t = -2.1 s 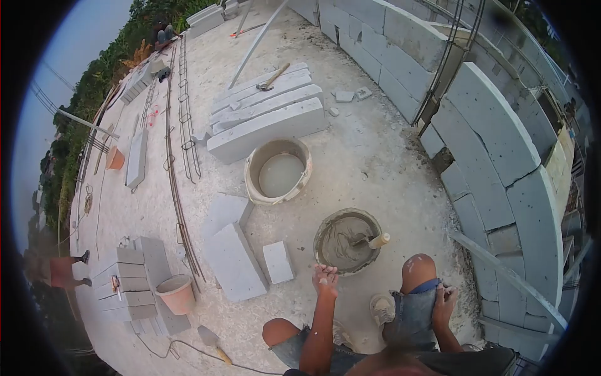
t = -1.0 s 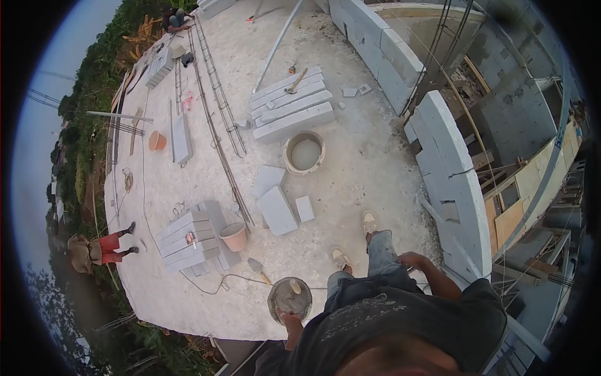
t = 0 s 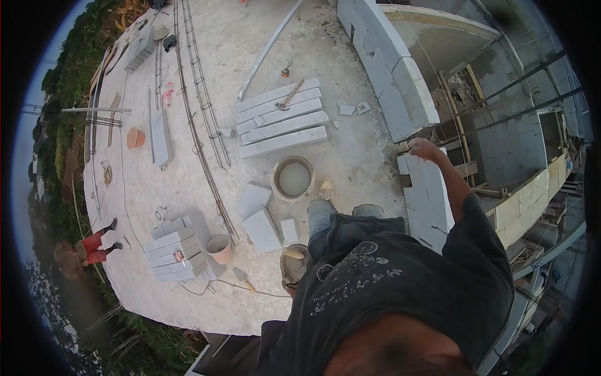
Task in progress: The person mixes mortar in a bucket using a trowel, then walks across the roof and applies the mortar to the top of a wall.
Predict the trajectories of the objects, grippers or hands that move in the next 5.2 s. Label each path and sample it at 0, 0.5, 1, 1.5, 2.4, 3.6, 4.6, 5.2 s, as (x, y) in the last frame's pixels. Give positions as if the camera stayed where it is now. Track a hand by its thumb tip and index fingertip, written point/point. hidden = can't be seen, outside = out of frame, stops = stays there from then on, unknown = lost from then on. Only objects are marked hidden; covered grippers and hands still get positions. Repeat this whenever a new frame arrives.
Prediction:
dark round mortar bucket: (295, 266) (267, 150) (310, 33) (331, 29) (323, 41) stops
left hand: (291, 282)/(288, 280) (255, 134)/(258, 139) (304, 16)/(301, 21) (336, 7)/(332, 12) (290, 39)/(284, 38) outside outside (275, 22)/(271, 32)
right hand: (412, 154)/(412, 146) (395, 140)/(392, 146) (398, 75)/(389, 83) (347, 63)/(343, 70) (350, 34)/(352, 41) outside outside (342, 20)/(352, 29)

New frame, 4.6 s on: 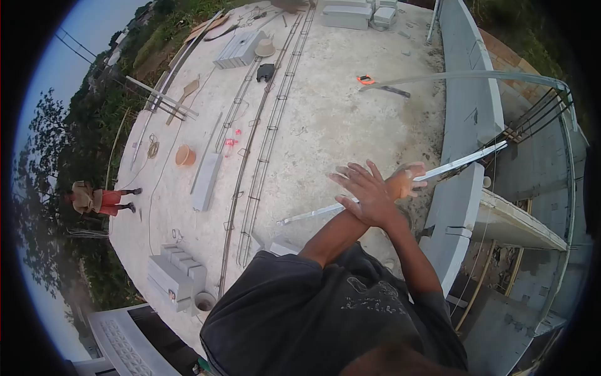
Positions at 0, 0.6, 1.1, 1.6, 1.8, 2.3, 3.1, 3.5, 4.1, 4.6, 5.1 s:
mortar-coated trowel with pale wooden handle: (397, 241) (397, 241) (397, 241) (397, 241) (397, 241) (408, 237) (392, 238) (393, 237) (469, 201) (479, 196) (469, 233)
left hand: (418, 172)/(421, 166) (335, 254)/(326, 252) (347, 255)/(341, 248) (352, 262)/(342, 253) (350, 264)/(343, 254) (351, 263)/(347, 254) (353, 260)/(351, 255) (355, 257)/(352, 253) (349, 262)/(344, 254) (354, 255)/(350, 248) (359, 248)/(356, 241)
right hand: (339, 201)/(336, 176) (398, 291)/(402, 296) (384, 294)/(383, 290) (402, 257)/(413, 248) (405, 245)/(408, 238) (413, 241)/(417, 237) (397, 243)/(398, 245) (399, 243)/(402, 245) (472, 212)/(468, 216) (477, 208)/(483, 210) (465, 246)/(475, 244)

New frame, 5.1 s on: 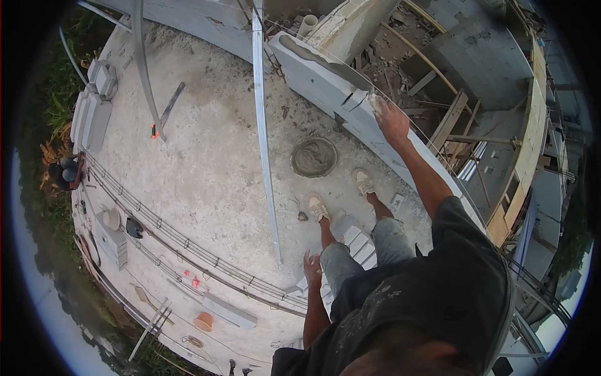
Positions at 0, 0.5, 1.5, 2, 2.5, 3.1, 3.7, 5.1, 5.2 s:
mortar-coated trowel with pale wooden handle: (361, 86) (384, 110) (334, 154) (319, 164) (328, 167) (395, 125) (400, 118) (421, 153) (422, 158)
left hand: (317, 256)/(309, 251) (324, 261)/(316, 255) (344, 249)/(325, 249) (335, 248)/(319, 248) (344, 256)/(326, 250) (357, 258)/(347, 250) (356, 257)/(347, 248) (297, 272)/(289, 263) (297, 272)/(290, 264)
right hand: (377, 115)/(380, 98) (393, 139)/(398, 122) (347, 170)/(350, 160) (323, 172)/(327, 165) (342, 182)/(347, 173) (411, 154)/(417, 146) (415, 146)/(423, 135) (411, 176)/(414, 176) (413, 179)/(418, 180)

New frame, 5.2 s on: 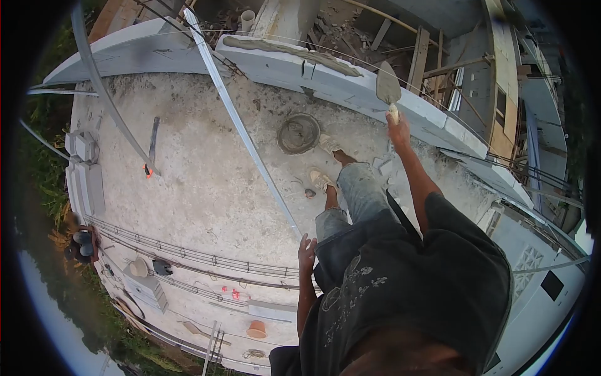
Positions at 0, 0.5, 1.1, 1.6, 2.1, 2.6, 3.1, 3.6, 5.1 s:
mortar-coated trowel with pale wooden handle: (390, 92) (390, 100) (391, 101) (391, 103) (368, 116) (287, 146) (274, 158) (278, 182) (283, 176)
left hand: (314, 239)/(307, 234) (326, 229)/(316, 225) (325, 234)/(313, 228) (323, 234)/(310, 227) (320, 235)/(308, 229) (305, 262)/(295, 261) (363, 233)/(360, 230) (317, 260)/(311, 260) (355, 250)/(351, 247)
right hand: (387, 113)/(394, 113) (389, 119)/(393, 122) (390, 121)/(392, 125) (389, 122)/(391, 122) (374, 137)/(376, 137) (301, 159)/(305, 153) (297, 160)/(291, 146) (300, 183)/(293, 167) (302, 176)/(300, 164)

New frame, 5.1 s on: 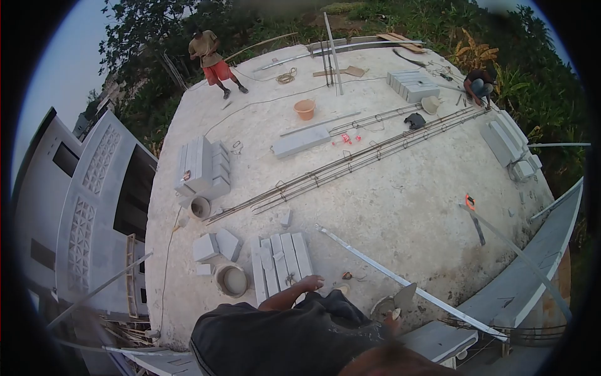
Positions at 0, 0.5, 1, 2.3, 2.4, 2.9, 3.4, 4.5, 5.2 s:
mortar-coated trowel with pale wooden handle: (402, 302) (413, 309) outside (418, 369) (423, 368) (461, 348) (458, 342) (388, 328) (364, 339)
left hand: (320, 289)/(323, 287) (323, 284)/(324, 284) (365, 272)/(367, 264) (393, 267)/(390, 262) (381, 263)/(378, 258) (407, 281)/(403, 276) (384, 282)/(378, 276) (397, 298)/(394, 291) (404, 314)/(402, 314)
right hand: (390, 311)/(394, 315) (398, 319)/(398, 323) outside (416, 359)/(409, 361) (420, 359)/(413, 362) (457, 339)/(452, 346) (448, 343)/(444, 342) (375, 334)/(382, 334) (353, 348)/(362, 346)

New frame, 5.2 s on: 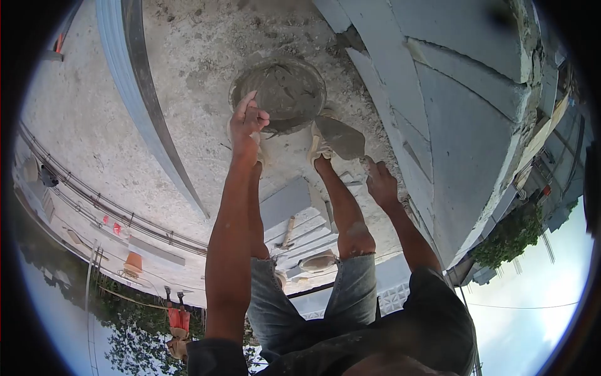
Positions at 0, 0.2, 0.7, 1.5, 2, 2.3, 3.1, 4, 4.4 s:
dark round mortar bucket: (278, 92) (278, 95) (274, 100) (243, 284) (277, 310) (323, 296) (317, 314) (231, 311) (236, 315)
mortar-coated trowel with pale wooden handle: (348, 146) (330, 140) (372, 171) (346, 370) outside (83, 323) (121, 339) (140, 348) (145, 342)
left hand: (253, 102)/(255, 94) (251, 110)/(253, 102) (281, 118)/(285, 131) (237, 334)/(241, 325) (281, 340)/(285, 339) (329, 331)/(331, 330) (336, 348)/(331, 348) (237, 330)/(236, 332) (244, 332)/(239, 331)
right hand: (371, 174)/(368, 156) (341, 171)/(342, 152) (380, 201)/(380, 196) (389, 364)/(395, 351) outside (104, 334)/(98, 325) (128, 338)/(125, 334) (143, 346)/(140, 344) (149, 341)/(147, 339)

